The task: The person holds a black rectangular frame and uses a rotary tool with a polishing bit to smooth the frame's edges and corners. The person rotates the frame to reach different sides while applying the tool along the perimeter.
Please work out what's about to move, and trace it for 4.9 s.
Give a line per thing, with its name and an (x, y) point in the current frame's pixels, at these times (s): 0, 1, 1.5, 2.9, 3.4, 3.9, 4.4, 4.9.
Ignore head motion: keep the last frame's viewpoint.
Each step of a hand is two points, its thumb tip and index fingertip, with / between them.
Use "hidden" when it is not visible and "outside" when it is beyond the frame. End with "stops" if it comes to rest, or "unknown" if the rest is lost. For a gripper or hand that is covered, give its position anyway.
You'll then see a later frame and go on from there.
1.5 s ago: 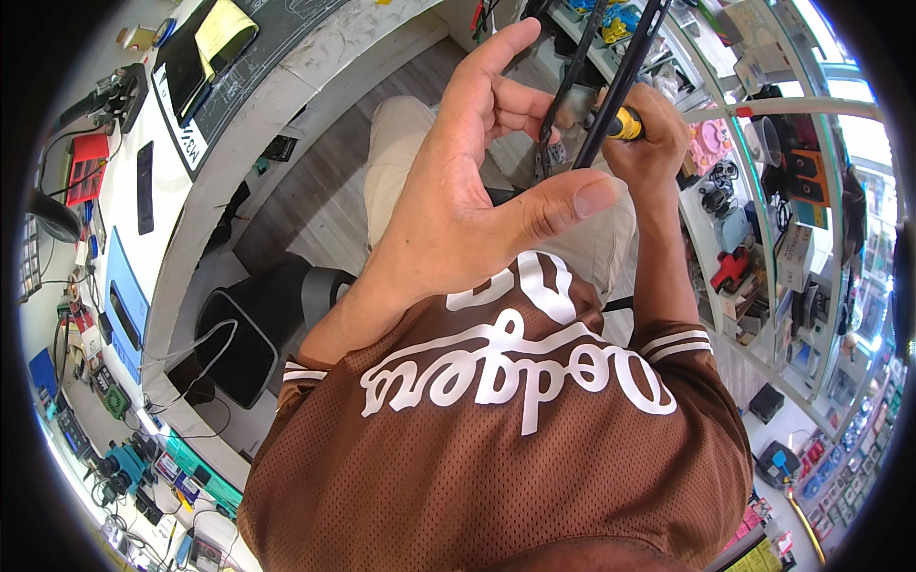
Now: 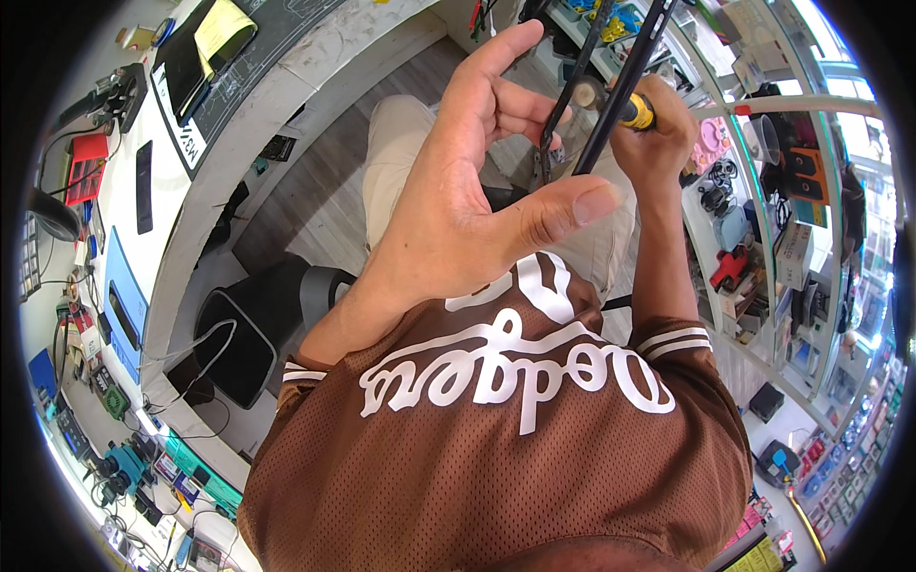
black rectangular phone frame: (604, 79) (416, 7) outside (175, 270) (302, 203) (326, 215) (326, 220) (279, 236)
yellow and black rotary tool: (633, 112) (661, 87) (559, 63) (165, 141) (275, 90) (316, 113) (316, 94) (316, 108)
left hand: (609, 214)/(528, 37) (422, 90)/(410, 38) (402, 27)/(422, 13) (182, 322)/(215, 258) (201, 302)/(273, 197) (264, 219)/(294, 184) (269, 210)/(300, 172) (258, 216)/(284, 172)
right hand: (603, 91)/(622, 96) (638, 133)/(638, 60) (543, 119)/(537, 53) (136, 170)/(147, 198) (232, 123)/(236, 138) (285, 133)/(282, 146) (284, 132)/(289, 136) (300, 120)/(288, 114)

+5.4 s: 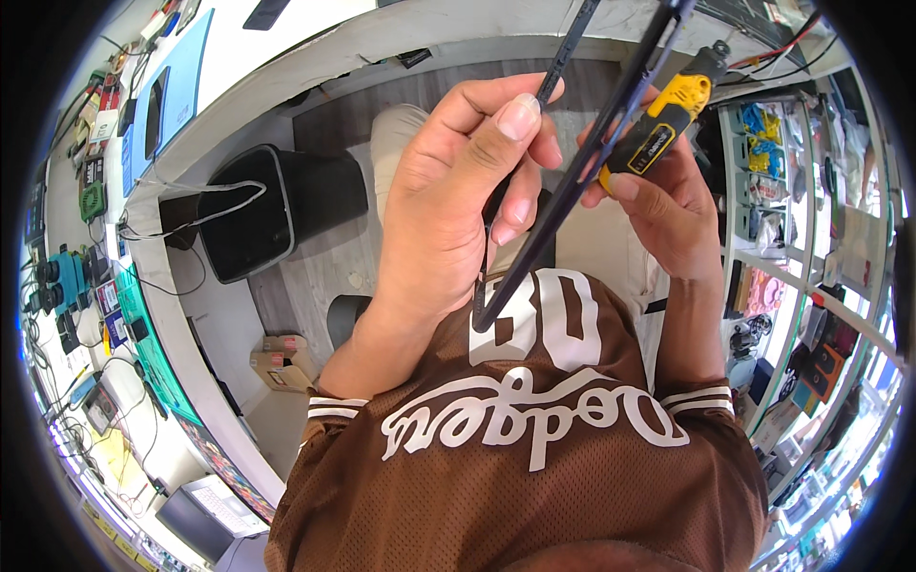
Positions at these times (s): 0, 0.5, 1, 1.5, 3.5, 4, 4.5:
black rectangular phone frame: (564, 150) (558, 157) (613, 159) (627, 161) hidden (647, 173) (650, 174)
yellow and black rotary tool: (666, 117) (642, 161) (637, 134) (644, 127) (663, 124) (663, 123) (664, 131)
left hand: (512, 105)/(550, 85) (498, 105)/(534, 81) (526, 109)/(552, 87) (530, 115)/(559, 90) unknown
right hand: (619, 182)/(623, 85) (594, 170)/(613, 160) (597, 138)/(621, 128) (607, 127)/(629, 124) (626, 122)/(642, 120) stops

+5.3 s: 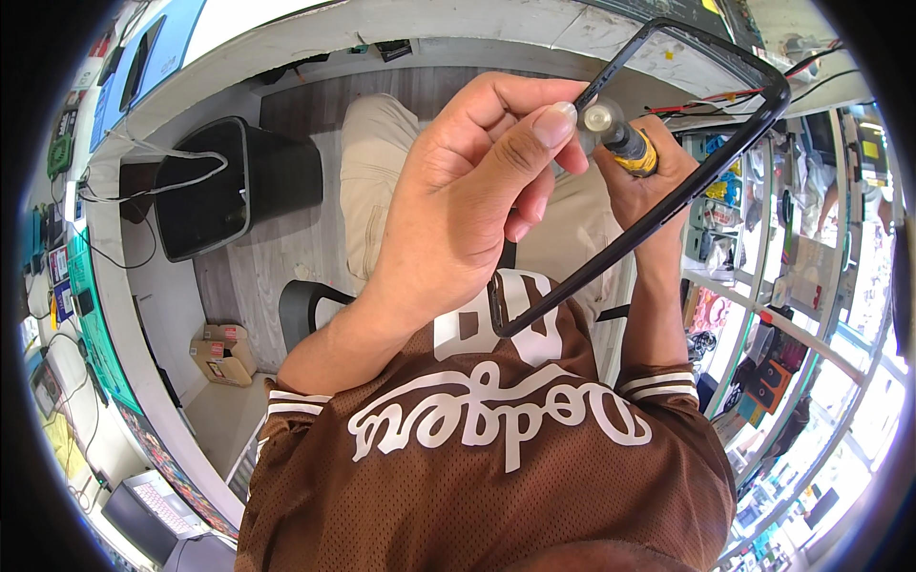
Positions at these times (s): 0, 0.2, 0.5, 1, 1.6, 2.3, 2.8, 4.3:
yellow and black rotary tool: (631, 149) (629, 148) (639, 143) (648, 143) (638, 148) (637, 148) (651, 143) (634, 153)
right hand: (590, 144)/(614, 138) (591, 144)/(615, 138) (598, 137)/(622, 134) (603, 136)/(625, 133) (598, 142)/(623, 139) (600, 144)/(622, 140) (614, 139)/(632, 137) (597, 150)/(620, 142)

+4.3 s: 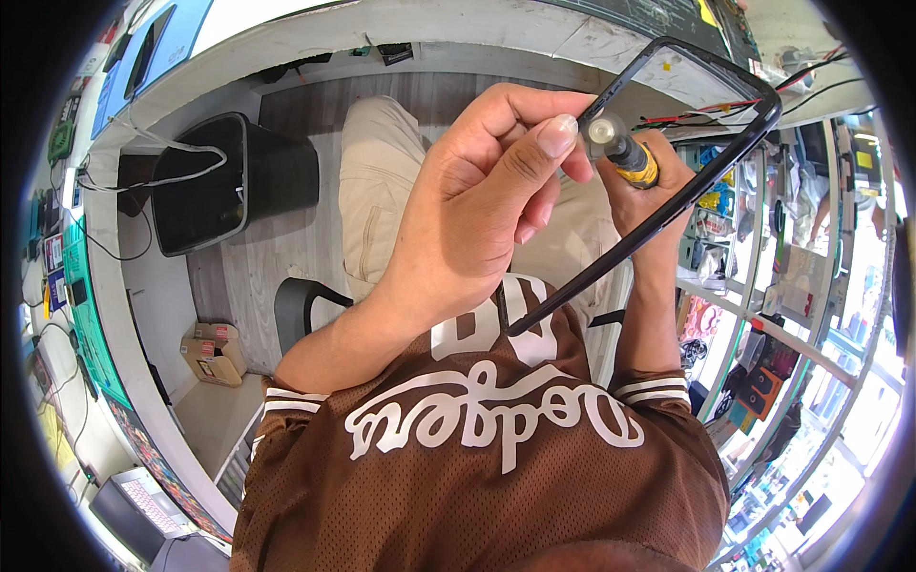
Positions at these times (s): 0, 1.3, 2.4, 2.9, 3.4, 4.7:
black rectangular phone frame: (631, 177) (462, 104) (721, 186) (736, 146) (669, 98) (700, 153)
yellow and black rotary tool: (631, 160) (548, 182) (678, 307) (673, 265) (707, 198) (682, 214)
left hand: (565, 126)/(589, 112) (483, 94)/(506, 91) (743, 172)/(745, 182) (713, 134)/(714, 116) (655, 112)/(671, 75) (682, 171)/(691, 158)
right hand: (595, 156)/(618, 150) (525, 206)/(528, 187) (649, 323)/(681, 280) (639, 283)/(664, 240) (671, 227)/(697, 165) (657, 212)/(670, 211)

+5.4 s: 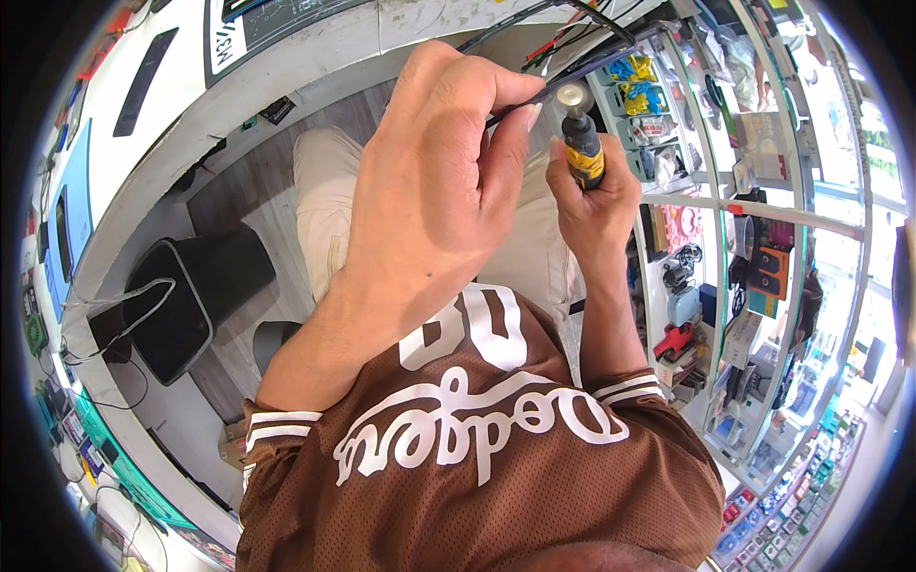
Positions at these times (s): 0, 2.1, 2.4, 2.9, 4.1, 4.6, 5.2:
black rectangular phone frame: (535, 74) (565, 151) (564, 143) (566, 140) (499, 118) (502, 126) (513, 127)
yellow and black rotary tool: (584, 149) (589, 120) (585, 117) (581, 122) (580, 137) (593, 134) (605, 135)
left hand: (521, 114)/(529, 91) (498, 115)/(512, 98) (492, 105)/(511, 93) (499, 103)/(516, 91) (490, 102)/(528, 96) (506, 107)/(540, 109) (512, 110)/(547, 105)
right hand: (552, 158)/(568, 151) (561, 138)/(577, 117) (561, 136)/(577, 115) (563, 139)/(583, 117) (569, 144)/(583, 123) (569, 149)/(592, 122) (575, 151)/(598, 125)

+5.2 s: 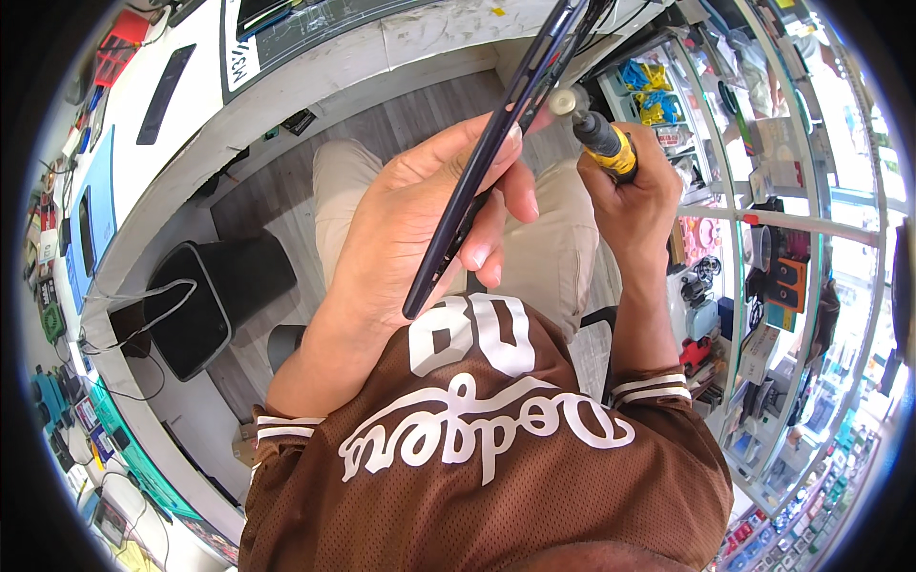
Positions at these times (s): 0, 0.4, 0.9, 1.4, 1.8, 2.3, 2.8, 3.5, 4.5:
black rectangular phone frame: (501, 140) (527, 155) (588, 180) (593, 180) (597, 180) (596, 181) (594, 181) (596, 184) (594, 188)
yellow and black rotary tool: (605, 144) (594, 160) (597, 163) (602, 160) (603, 159) (602, 161) (601, 162) (619, 156) (632, 146)
right hand: (577, 162)/(597, 135) (574, 170)/(593, 145) (575, 176)/(598, 152) (575, 174)/(597, 150) (576, 175)/(597, 149) (576, 176)/(598, 151) (575, 175)/(597, 154) (587, 165)/(608, 143) (595, 155)/(620, 136)

